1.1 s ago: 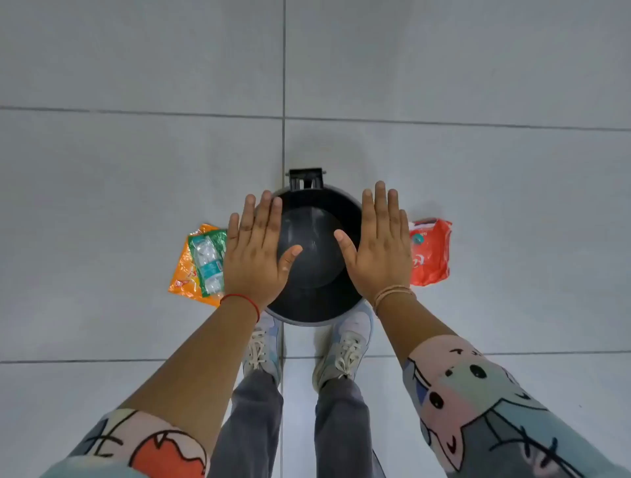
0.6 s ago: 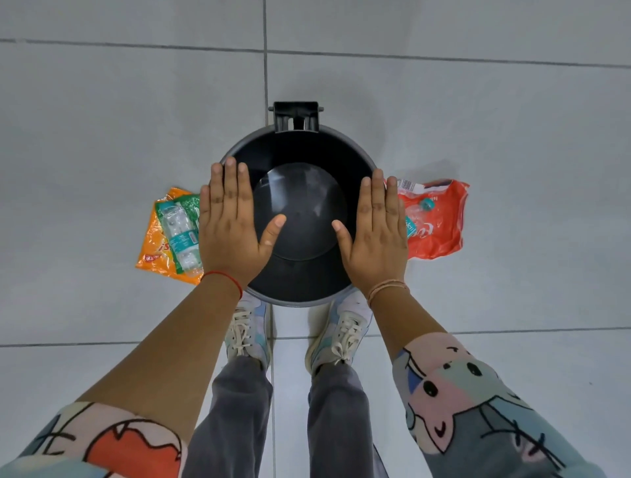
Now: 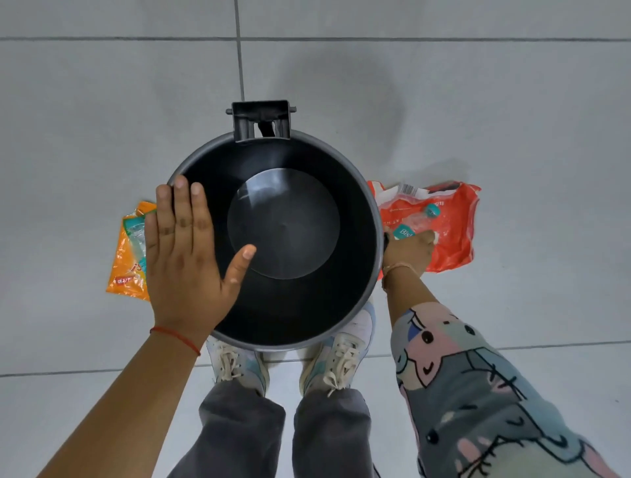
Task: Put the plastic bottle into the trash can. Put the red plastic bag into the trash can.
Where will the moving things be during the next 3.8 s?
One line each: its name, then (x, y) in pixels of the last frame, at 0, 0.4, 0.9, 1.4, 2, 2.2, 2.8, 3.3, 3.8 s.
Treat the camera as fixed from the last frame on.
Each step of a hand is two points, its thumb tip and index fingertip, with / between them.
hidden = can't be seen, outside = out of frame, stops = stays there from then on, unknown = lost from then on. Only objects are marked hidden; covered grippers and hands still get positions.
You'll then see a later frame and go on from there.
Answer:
clear plastic bottle with teal cap and label: (409, 228) (436, 212) (282, 222) (295, 240) (295, 240) (295, 240) hidden hidden hidden
red Coca-Cola plastic bag: (434, 227) (434, 227) (434, 227) (434, 227) (428, 229) (494, 202) (289, 224) (293, 235) (293, 235)
left hand: (251, 234)/(195, 180) (250, 231)/(196, 182) (252, 217)/(200, 170) (258, 218)/(202, 171) (260, 217)/(201, 172) (240, 221)/(199, 174) (214, 230)/(190, 180) (240, 239)/(194, 187) (95, 242)/(60, 217)
right hand: (392, 227)/(432, 234) (409, 219)/(447, 213) (284, 234)/(296, 217) (407, 218)/(430, 210) (399, 244)/(397, 245) (449, 239)/(454, 222) (306, 286)/(304, 282) (316, 224)/(361, 175) (307, 222)/(352, 179)

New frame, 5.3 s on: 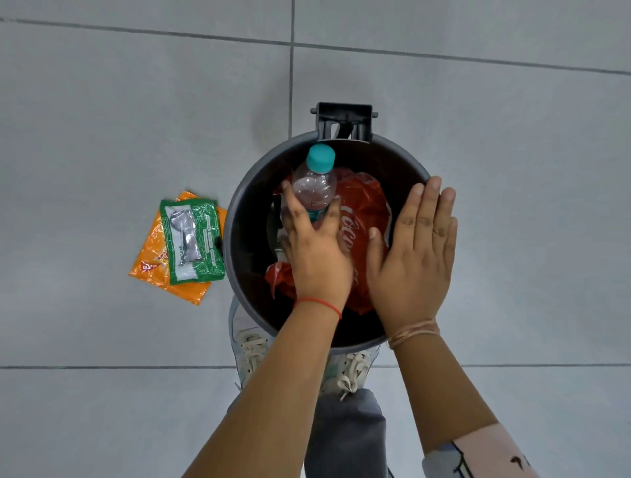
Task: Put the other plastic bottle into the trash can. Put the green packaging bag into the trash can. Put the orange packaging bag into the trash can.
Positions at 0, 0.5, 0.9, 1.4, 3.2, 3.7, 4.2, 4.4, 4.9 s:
clear plastic bottle with teal cap and label: (314, 200) (311, 217) (316, 223) (316, 223) hidden hidden hidden hidden hidden
green and silver packet: (192, 240) (192, 240) (192, 240) (191, 233) (327, 186) stops
orange snack packet: (161, 254) (161, 254) (161, 254) (161, 254) (184, 245) (238, 241) (328, 234) (320, 244) (350, 240)
left hand: (338, 231)/(338, 194) (333, 242)/(333, 214) (197, 214)/(145, 175) (215, 249)/(182, 233) (197, 245)/(164, 237) unknown
right hand: (383, 223)/(429, 185) (384, 222)/(430, 184) (383, 222)/(429, 183) (382, 223)/(430, 185) (404, 221)/(431, 182) unknown

